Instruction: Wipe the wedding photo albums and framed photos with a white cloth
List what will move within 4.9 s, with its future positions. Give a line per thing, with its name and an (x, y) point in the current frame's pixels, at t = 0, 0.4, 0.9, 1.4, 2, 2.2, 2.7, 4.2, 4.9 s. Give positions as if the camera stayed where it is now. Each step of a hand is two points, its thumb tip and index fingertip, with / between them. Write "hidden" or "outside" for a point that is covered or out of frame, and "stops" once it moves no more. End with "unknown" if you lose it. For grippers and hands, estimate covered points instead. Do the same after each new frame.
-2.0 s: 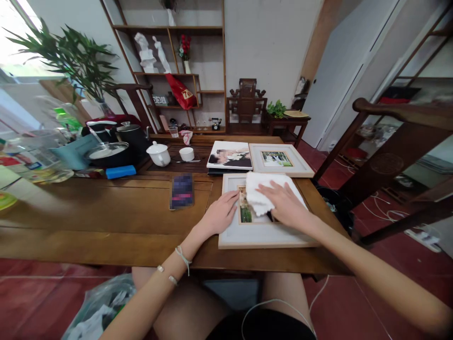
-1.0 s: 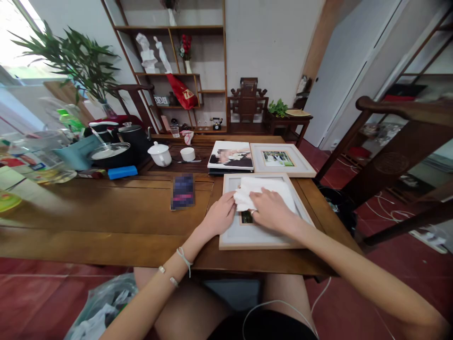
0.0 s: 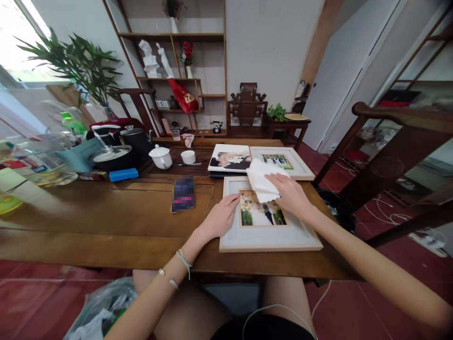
white cloth: (268, 180) (264, 184) (276, 223) (277, 183) (274, 222) (272, 216) (277, 182) (282, 239) (276, 178)
right hand: (279, 194)/(265, 177) (268, 196)/(253, 182) (279, 239)/(259, 224) (280, 197)/(264, 177) (277, 234)/(257, 219) (280, 231)/(256, 212) (283, 194)/(264, 179) (285, 258)/(259, 227) (277, 194)/(264, 175)

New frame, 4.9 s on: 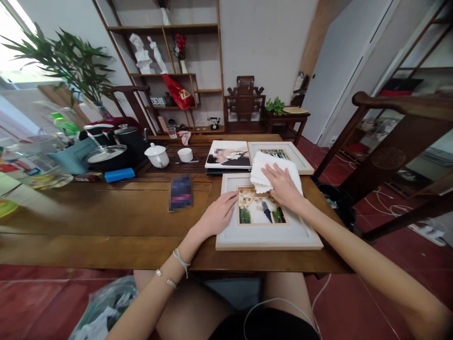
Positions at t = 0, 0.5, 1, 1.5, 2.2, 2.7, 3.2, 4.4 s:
white cloth: (275, 174) (277, 230) (272, 183) (272, 210) (270, 188) (248, 185) (266, 232) (240, 178)
right hand: (276, 190)/(262, 172) (273, 252)/(252, 225) (274, 197)/(259, 178) (270, 228)/(252, 207) (268, 201)/(253, 182) (252, 193)/(237, 188) (265, 246)/(247, 231) (249, 191)/(231, 180)

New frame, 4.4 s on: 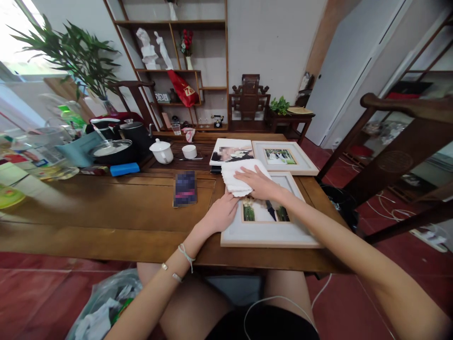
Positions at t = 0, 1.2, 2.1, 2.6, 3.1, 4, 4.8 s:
white cloth: (245, 177) (265, 177) (270, 218) (272, 177) (272, 235) (278, 190) (293, 182)
right hand: (254, 190)/(236, 178) (268, 189)/(255, 172) (269, 232)/(251, 214) (277, 189)/(263, 174) (275, 250)/(259, 234) (281, 202)/(263, 188) (294, 192)/(278, 180)

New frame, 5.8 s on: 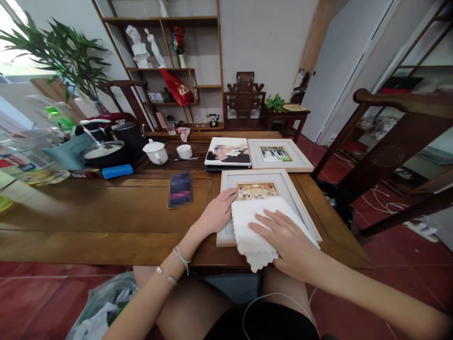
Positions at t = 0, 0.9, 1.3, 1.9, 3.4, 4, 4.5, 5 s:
white cloth: (269, 230) (276, 231) (279, 211) (287, 220) (273, 186) (266, 228) (274, 161) (277, 191)
right hand: (281, 250)/(250, 226) (282, 245)/(259, 220) (286, 227)/(263, 206) (302, 239)/(274, 211) (275, 202)/(256, 186) (287, 237)/(271, 238) (284, 172)/(274, 165) (272, 207)/(257, 191)

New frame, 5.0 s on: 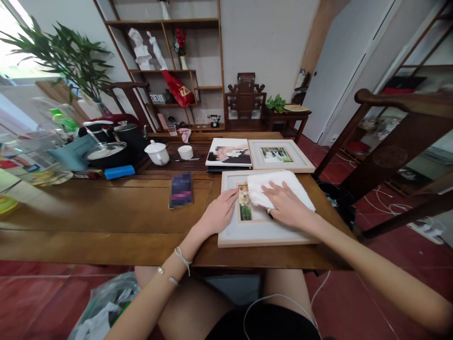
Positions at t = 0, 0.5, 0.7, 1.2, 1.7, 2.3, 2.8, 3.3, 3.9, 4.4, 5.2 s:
white cloth: (278, 192) (275, 187) (277, 174) (276, 230) (269, 200) (264, 187) (266, 193) (246, 177) (259, 226) (270, 192) (262, 227)
right hand: (273, 207)/(258, 192) (279, 201)/(259, 181) (275, 187)/(261, 170) (290, 243)/(256, 231) (279, 212)/(256, 196) (266, 199)/(249, 189) (285, 204)/(262, 197) (254, 186)/(234, 183) (256, 243)/(243, 228) (260, 199)/(253, 187) (266, 245)/(240, 221)

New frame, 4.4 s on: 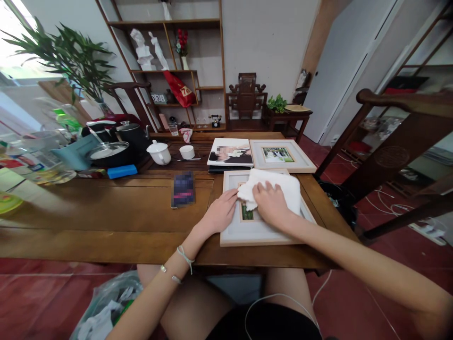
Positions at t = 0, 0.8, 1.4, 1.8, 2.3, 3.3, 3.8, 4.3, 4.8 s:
white cloth: (271, 192) (263, 226) (289, 193) (272, 233) (274, 188) (260, 207) (275, 227) (274, 176) (267, 240)
right hand: (262, 198)/(255, 187) (268, 245)/(242, 220) (290, 202)/(274, 188) (271, 254)/(254, 225) (280, 200)/(261, 181) (268, 223)/(244, 204) (286, 248)/(253, 223) (278, 188)/(259, 172) (276, 262)/(246, 232)

